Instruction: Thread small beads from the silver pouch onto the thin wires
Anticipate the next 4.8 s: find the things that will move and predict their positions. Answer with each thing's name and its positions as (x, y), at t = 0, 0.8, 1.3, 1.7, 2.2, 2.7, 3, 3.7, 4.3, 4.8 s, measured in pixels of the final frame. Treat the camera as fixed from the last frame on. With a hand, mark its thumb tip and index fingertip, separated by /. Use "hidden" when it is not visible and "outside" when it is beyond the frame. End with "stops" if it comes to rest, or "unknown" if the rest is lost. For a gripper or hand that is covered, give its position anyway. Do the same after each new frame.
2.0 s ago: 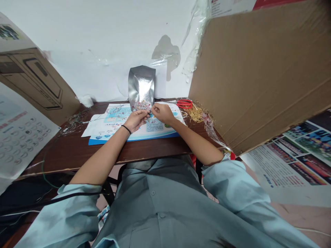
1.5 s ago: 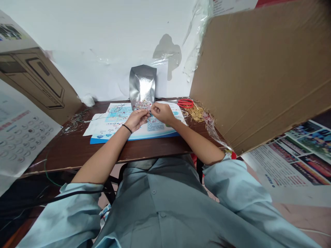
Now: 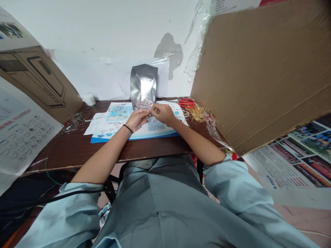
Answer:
thin beading wire: (151, 112) (149, 111) (149, 111) (145, 114) (148, 111) (149, 110) (156, 101) (156, 101) (153, 108) (151, 110)
left hand: (153, 112)/(149, 113) (153, 113)/(149, 113) (151, 111)/(145, 112) (136, 101)/(129, 104) (147, 105)/(142, 108) (150, 108)/(146, 111) (148, 105)/(148, 106) (152, 104)/(151, 103) (153, 110)/(150, 111) (152, 111)/(149, 110)
right hand: (152, 111)/(152, 114) (152, 111)/(149, 113) (151, 112)/(151, 114) (157, 116)/(156, 117) (150, 109)/(151, 113) (148, 109)/(150, 112) (156, 98)/(155, 102) (157, 104)/(154, 103) (153, 107)/(152, 109) (152, 108)/(151, 111)

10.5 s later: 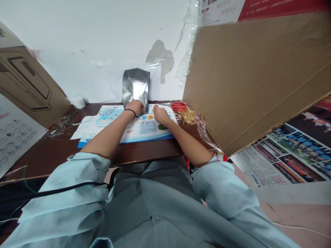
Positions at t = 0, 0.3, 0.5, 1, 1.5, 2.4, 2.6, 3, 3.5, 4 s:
thin beading wire: (154, 107) (154, 107) (149, 106) (145, 111) stops
right hand: (154, 109)/(153, 111) (154, 108)/(152, 111) (151, 107)/(149, 111) (147, 110)/(145, 115) (146, 112)/(145, 116) stops

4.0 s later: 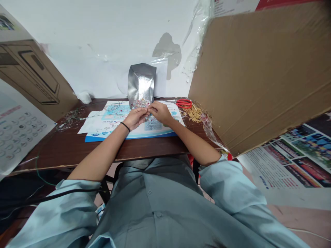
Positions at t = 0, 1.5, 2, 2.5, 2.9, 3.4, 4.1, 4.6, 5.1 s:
left hand: (150, 108)/(147, 111) (150, 109)/(147, 110) (150, 109)/(147, 110) (150, 109)/(148, 111) (152, 109)/(148, 112) (132, 95)/(129, 102) (141, 97)/(136, 104) (149, 108)/(145, 112) (150, 111)/(147, 114)
right hand: (149, 109)/(147, 112) (150, 109)/(150, 112) (150, 109)/(150, 112) (150, 109)/(148, 112) (149, 110)/(147, 113) (154, 108)/(154, 109) (152, 110)/(153, 113) (148, 113)/(149, 113) (148, 111)/(151, 111)

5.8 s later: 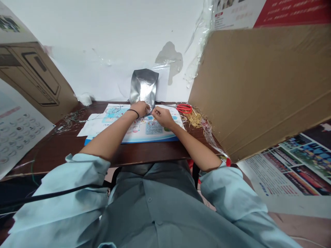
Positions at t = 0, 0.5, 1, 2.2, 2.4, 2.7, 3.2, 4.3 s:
right hand: (153, 113)/(155, 115) (156, 111)/(157, 114) (154, 112)/(154, 115) (152, 114)/(154, 117) (153, 114)/(153, 117) (152, 113)/(152, 117) (152, 113)/(149, 117) (153, 120)/(154, 120)

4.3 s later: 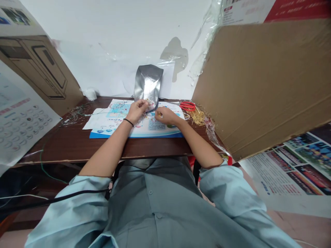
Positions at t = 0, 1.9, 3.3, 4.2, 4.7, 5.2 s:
left hand: (150, 105)/(145, 106) (153, 106)/(150, 106) (156, 109)/(152, 111) (157, 109)/(153, 112) (143, 98)/(140, 106) (144, 97)/(142, 105)

